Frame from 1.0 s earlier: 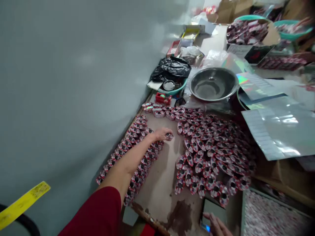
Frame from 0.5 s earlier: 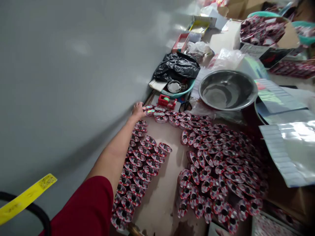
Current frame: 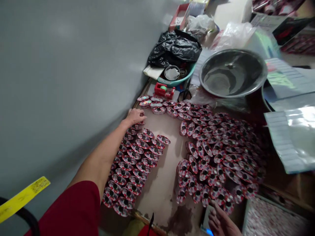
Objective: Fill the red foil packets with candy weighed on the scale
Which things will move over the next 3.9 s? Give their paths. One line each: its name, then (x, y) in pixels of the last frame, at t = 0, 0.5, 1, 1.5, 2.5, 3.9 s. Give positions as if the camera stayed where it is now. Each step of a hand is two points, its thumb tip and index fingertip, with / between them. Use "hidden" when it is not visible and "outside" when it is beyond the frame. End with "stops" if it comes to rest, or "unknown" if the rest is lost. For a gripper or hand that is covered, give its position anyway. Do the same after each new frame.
red foil packet: hidden hidden (190, 128) outside outside outside
left hand: (145, 118)/(143, 116) (145, 124)/(146, 115) (185, 131)/(188, 123) (209, 229)/outside (197, 231)/(203, 226) (208, 230)/(215, 224)

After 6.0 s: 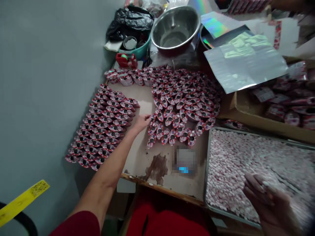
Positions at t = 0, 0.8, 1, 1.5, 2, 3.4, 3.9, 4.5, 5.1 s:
red foil packet: (153, 119) (192, 158) (188, 159) (188, 159) (188, 159) (191, 157) (135, 96) (121, 92) (119, 90)
left hand: (151, 121)/(153, 119) (185, 160)/(192, 157) (167, 159)/(171, 152) (156, 159)/(161, 156) (171, 164)/(174, 153) (187, 165)/(190, 155) (135, 99)/(136, 94) (129, 87)/(125, 86) (143, 157)/(144, 153)

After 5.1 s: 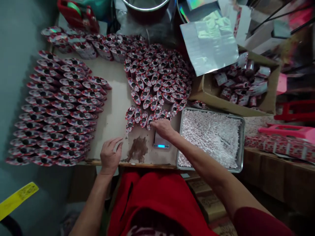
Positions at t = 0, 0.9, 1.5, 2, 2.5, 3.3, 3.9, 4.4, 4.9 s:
red foil packet: (151, 122) (163, 135) (163, 135) (163, 135) (161, 135) (187, 139) (159, 137) (163, 135) (163, 135)
left hand: (121, 142)/(122, 139) (141, 164)/(141, 158) (155, 161)/(156, 156) (148, 156)/(149, 150) (158, 143)/(159, 133) (189, 143)/(190, 141) (160, 142)/(161, 136) (131, 159)/(123, 152) (118, 166)/(111, 162)
right hand: (154, 126)/(152, 127) (207, 141)/(206, 140) (199, 123)/(195, 121) unknown

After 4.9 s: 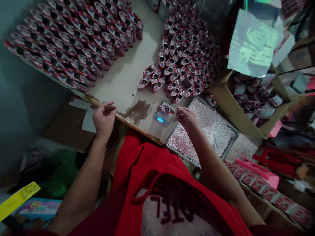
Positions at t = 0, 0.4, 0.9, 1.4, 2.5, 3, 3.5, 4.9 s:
red foil packet: (166, 109) (166, 109) (166, 109) (166, 109) (163, 52) outside outside (161, 6)
left hand: (118, 110)/(113, 103) (124, 112)/(121, 106) (137, 111)/(138, 105) (149, 109)/(152, 101) (161, 54)/(165, 48) outside outside (165, 112)/(175, 112)
right hand: (176, 105)/(178, 109) (172, 106)/(174, 112) (172, 111)/(169, 108) (175, 110)/(175, 105) (186, 118)/(184, 124) unknown

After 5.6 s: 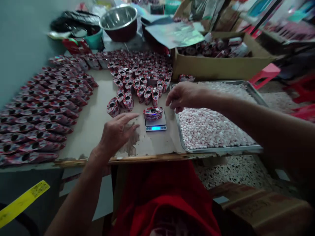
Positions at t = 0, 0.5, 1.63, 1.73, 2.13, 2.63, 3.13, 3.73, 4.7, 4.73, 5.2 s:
red foil packet: (153, 113) (153, 113) (194, 100) (189, 98) (153, 111) stops
left hand: (136, 124)/(138, 115) (124, 163)/(125, 150) (195, 95)/(200, 94) (188, 97)/(191, 91) (160, 116)/(153, 107) (137, 109)/(133, 100) (139, 107)/(133, 95) (147, 115)/(143, 100) (149, 118)/(147, 102) (149, 118)/(147, 102) (155, 117)/(154, 111)
right hand: (164, 106)/(167, 105) (176, 123)/(176, 119) (198, 96)/(202, 93) (196, 99)/(199, 95) (192, 100)/(193, 96) (172, 101)/(170, 98) (161, 98)/(162, 97) (152, 108)/(151, 109) (165, 99)/(170, 98) (163, 100)/(168, 99) (162, 92)/(161, 91)

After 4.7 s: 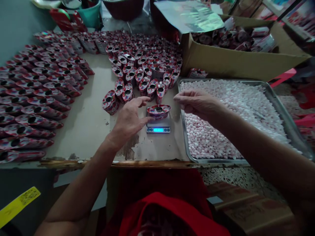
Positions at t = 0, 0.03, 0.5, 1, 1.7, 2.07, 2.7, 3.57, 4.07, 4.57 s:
red foil packet: (158, 111) (158, 111) (158, 112) (35, 141) (19, 160) (37, 153) (37, 153) (37, 153) hidden hidden
red foil packet: (110, 102) (110, 102) (110, 102) (108, 106) (154, 114) (158, 113) (158, 113) (194, 92) (222, 90) (211, 98)
left hand: (152, 119)/(151, 100) (152, 119)/(151, 100) (159, 118)/(159, 111) (47, 143)/(45, 131) (43, 152)/(27, 134) unknown
right hand: (174, 99)/(180, 98) (171, 100)/(177, 100) (172, 91)/(171, 89) (117, 102)/(114, 101) (161, 115)/(164, 114) (193, 103)/(189, 93) (163, 106)/(167, 106) (216, 90)/(204, 94) unknown

